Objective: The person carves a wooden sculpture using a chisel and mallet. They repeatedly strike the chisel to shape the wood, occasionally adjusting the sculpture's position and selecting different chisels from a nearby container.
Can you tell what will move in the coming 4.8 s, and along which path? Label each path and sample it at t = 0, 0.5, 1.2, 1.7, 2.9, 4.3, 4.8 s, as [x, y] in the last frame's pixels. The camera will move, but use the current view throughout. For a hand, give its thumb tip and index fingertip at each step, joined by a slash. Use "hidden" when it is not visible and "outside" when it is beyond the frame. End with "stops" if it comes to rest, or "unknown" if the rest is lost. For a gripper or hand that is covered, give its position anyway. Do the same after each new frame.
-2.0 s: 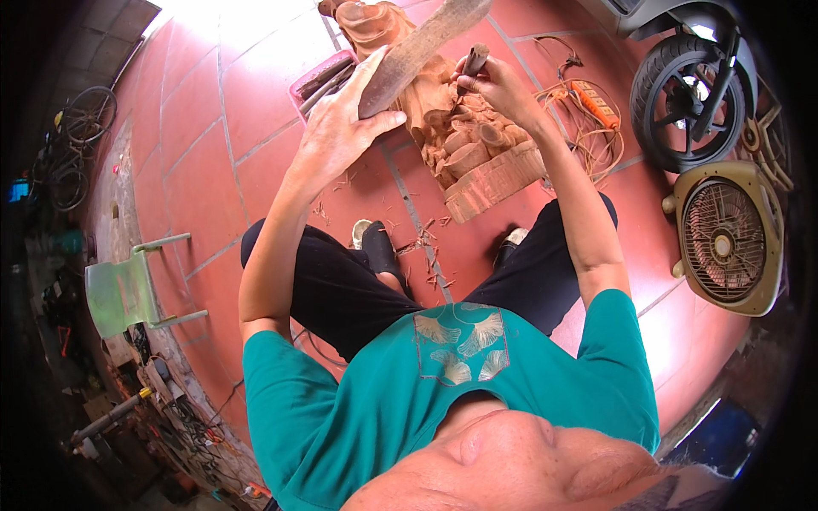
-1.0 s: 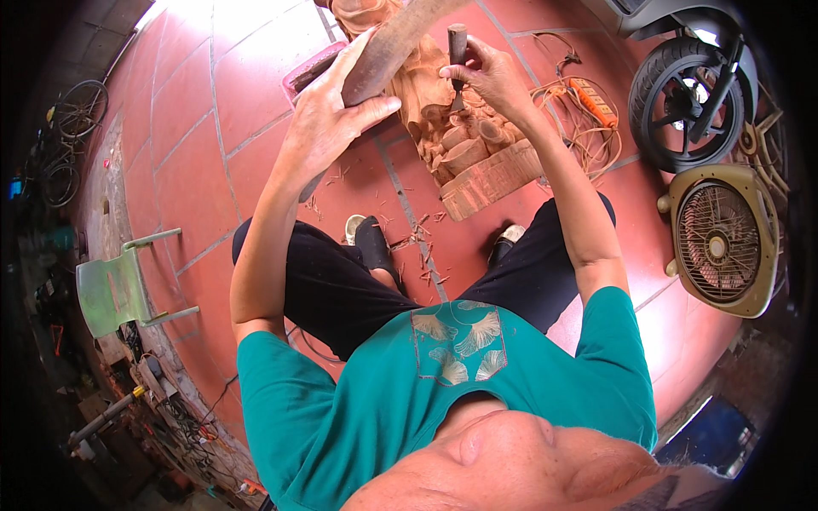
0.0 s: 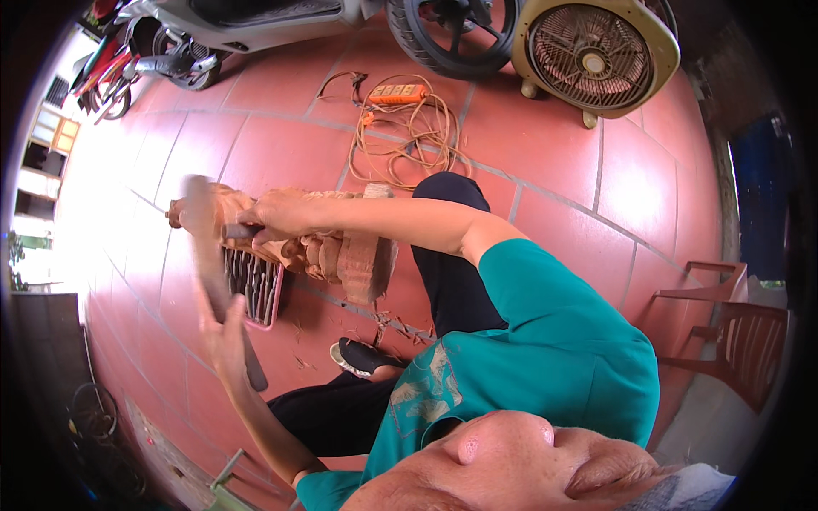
long flat wooden mallet: [215, 281] [195, 287] [224, 279] [216, 286] [224, 294] [241, 316] [256, 305]
wooden-handled chisel: [249, 233] [251, 231] [270, 217] [267, 213] [268, 202] [271, 239] [270, 242]
left hand: [237, 301]/[200, 276] [216, 301]/[185, 282] [253, 293]/[208, 269] [244, 291]/[195, 267] [239, 295]/[210, 273] [277, 320]/[245, 313] [289, 314]/[250, 304]
right hand: [257, 247]/[253, 227] [260, 247]/[256, 229] [272, 227]/[261, 217] [269, 223]/[258, 213] [268, 213]/[257, 205] [273, 248]/[256, 241] [273, 249]/[261, 246]

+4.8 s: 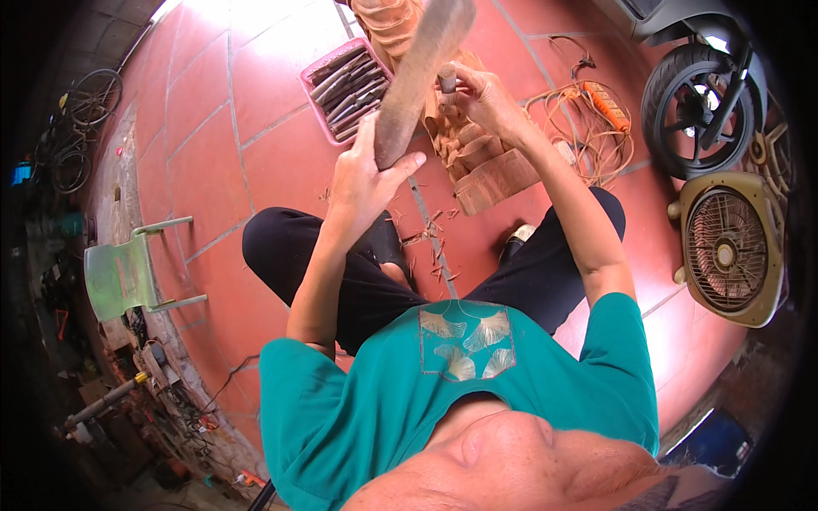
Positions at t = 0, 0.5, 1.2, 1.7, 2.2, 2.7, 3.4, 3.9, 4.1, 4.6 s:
long flat wooden mallet: [399, 118] [377, 117] [365, 121] [362, 126] [359, 126] [374, 128] [380, 134] [368, 133] stops
wooden-handled chisel: [447, 87] [467, 75] [471, 75] [450, 91] [438, 101] [432, 108] [457, 95] [449, 96] [443, 103] [451, 89]
left hand: [423, 155]/[390, 111] [405, 149]/[385, 115] [392, 147]/[376, 123] [389, 148]/[371, 122] [389, 149]/[368, 120] [400, 152]/[369, 112] [402, 163]/[371, 121] [396, 159]/[364, 114] stops
right hand: [443, 93]/[437, 81] [456, 85]/[458, 70] [461, 75]/[462, 64] [439, 101]/[441, 88] [428, 115]/[427, 91] [425, 122]/[421, 97] [442, 109]/[449, 97] [436, 105]/[442, 88] [433, 114]/[435, 96] [439, 103]/[446, 90]

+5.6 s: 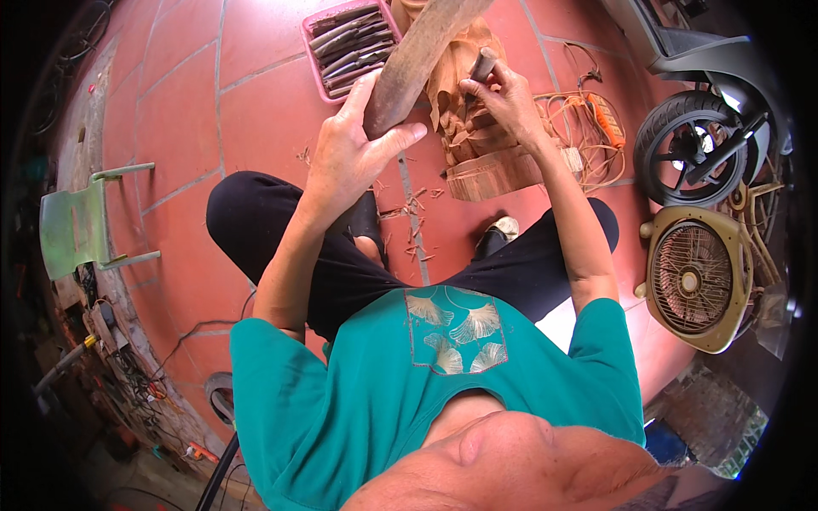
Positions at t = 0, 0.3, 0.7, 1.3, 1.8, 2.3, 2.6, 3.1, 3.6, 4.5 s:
long flat wooden mallet: [392, 97] [393, 98] [393, 96] [390, 95] [385, 95] [365, 100] [363, 104] [360, 121] [357, 145] [350, 146]
wooden-handled chisel: [478, 74] [477, 74] [464, 73] [457, 79] [501, 63] [505, 80] [495, 96] [444, 159] [419, 208] [425, 185]
left hand: [425, 128]/[392, 70] [425, 130]/[392, 72] [428, 126]/[392, 65] [423, 121]/[386, 66] [416, 124]/[382, 65] [404, 112]/[379, 67] [403, 116]/[379, 66] [389, 143]/[367, 94] [386, 193]/[371, 180] [382, 188]/[366, 177]
right hand: [460, 84]/[472, 71] [458, 83]/[470, 69] [448, 84]/[464, 73] [447, 92]/[456, 80] [486, 63]/[490, 54] [486, 77]/[496, 69] [475, 101]/[481, 92] [452, 173]/[438, 151] [426, 208]/[422, 195] [439, 183]/[428, 166]

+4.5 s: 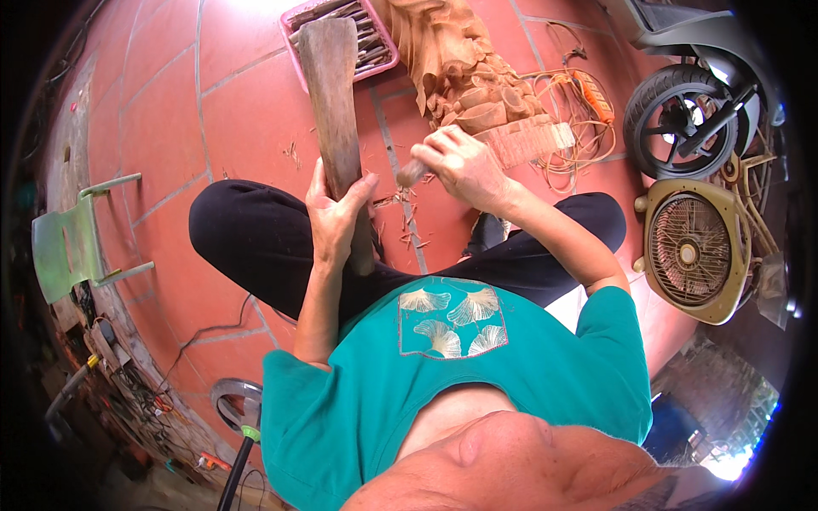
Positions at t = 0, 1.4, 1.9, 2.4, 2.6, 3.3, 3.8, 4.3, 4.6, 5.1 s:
long flat wooden mallet: [337, 134] [341, 146] [303, 145] [328, 138] [337, 133] [365, 127] [377, 29] [443, 47] [441, 49] [423, 63]
wooden-handled chisel: [417, 169] [421, 110] [410, 111] [444, 82] [439, 94] [424, 98] [482, 75] [516, 81] [498, 84] [498, 95]
left hand: [373, 175]/[355, 164] [384, 183]/[362, 169] [356, 174]/[336, 163] [363, 170]/[350, 161] [376, 175]/[355, 162] [386, 165]/[368, 138] [410, 56]/[395, 27] [471, 91]/[456, 47] [475, 86]/[456, 25] [454, 98]/[432, 31]
right hand: [431, 166]/[419, 150] [425, 129]/[413, 104] [420, 129]/[406, 104] [444, 104]/[434, 82] [443, 111]/[432, 90] [436, 114]/[428, 92] [483, 78]/[479, 68] [511, 89]/[502, 64] [498, 97]/[490, 74] [487, 114]/[485, 103]

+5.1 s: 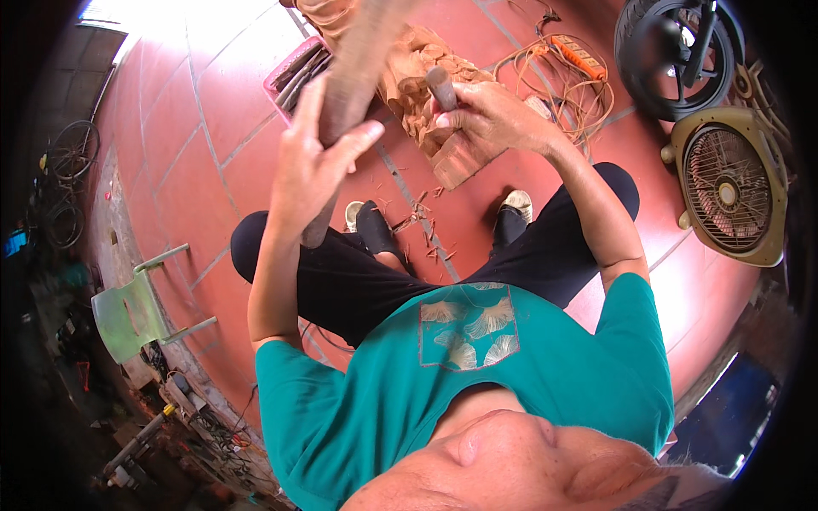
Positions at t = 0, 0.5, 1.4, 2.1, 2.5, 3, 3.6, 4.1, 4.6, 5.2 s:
long flat wooden mallet: [343, 109] [350, 114] [376, 116] [370, 102] [404, 101] [412, 90] [390, 82] [417, 83] [416, 98] [386, 79]
wooden-handled chisel: [446, 98] [438, 101] [468, 80] [462, 83] [454, 92] [450, 90] [477, 81] [460, 79] [472, 84] [472, 81]
left hand: [377, 127]/[343, 75] [381, 140]/[339, 76] [394, 151]/[381, 97] [393, 136]/[362, 63] [416, 124]/[397, 29] [430, 126]/[411, 30] [409, 117]/[386, 29] [419, 118]/[409, 30] [432, 133]/[419, 39] [428, 109]/[391, 12]
right hand: [441, 121]/[439, 111] [435, 123]/[434, 106] [454, 99]/[448, 86] [454, 102]/[446, 86] [452, 109]/[442, 95] [451, 106]/[443, 91] [465, 94]/[460, 81] [453, 103]/[452, 87] [464, 100]/[461, 89] [464, 99]/[460, 85]

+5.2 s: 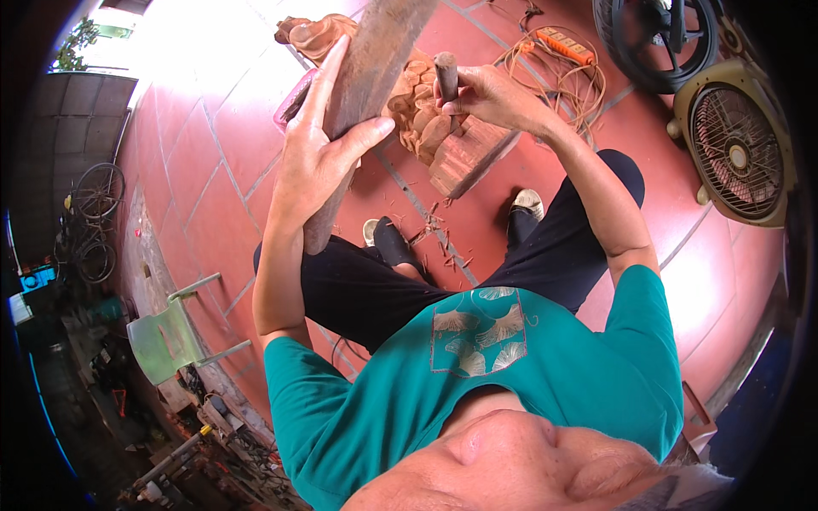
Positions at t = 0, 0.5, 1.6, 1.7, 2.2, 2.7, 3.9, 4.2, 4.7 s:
long flat wooden mallet: [353, 105] [353, 102] [370, 110] [387, 110] [430, 121] [382, 103] [355, 97] [368, 101] [377, 101]
wooden-handled chisel: [449, 89] [442, 95] [471, 100] [473, 103] [474, 98] [474, 93] [500, 71] [483, 78] [472, 86]
left hand: [393, 124]/[347, 45] [401, 123]/[355, 40] [410, 130]/[364, 46] [422, 139]/[387, 50] [447, 150]/[455, 60] [401, 127]/[383, 46] [384, 123]/[347, 55] [399, 129]/[361, 52] [417, 123]/[374, 38]
right hand: [444, 108]/[438, 95] [438, 117]/[435, 102] [452, 113]/[466, 98] [455, 115]/[468, 101] [455, 117]/[459, 95] [457, 102]/[464, 96] [485, 85]/[483, 61] [474, 97]/[468, 69] [469, 104]/[457, 83]

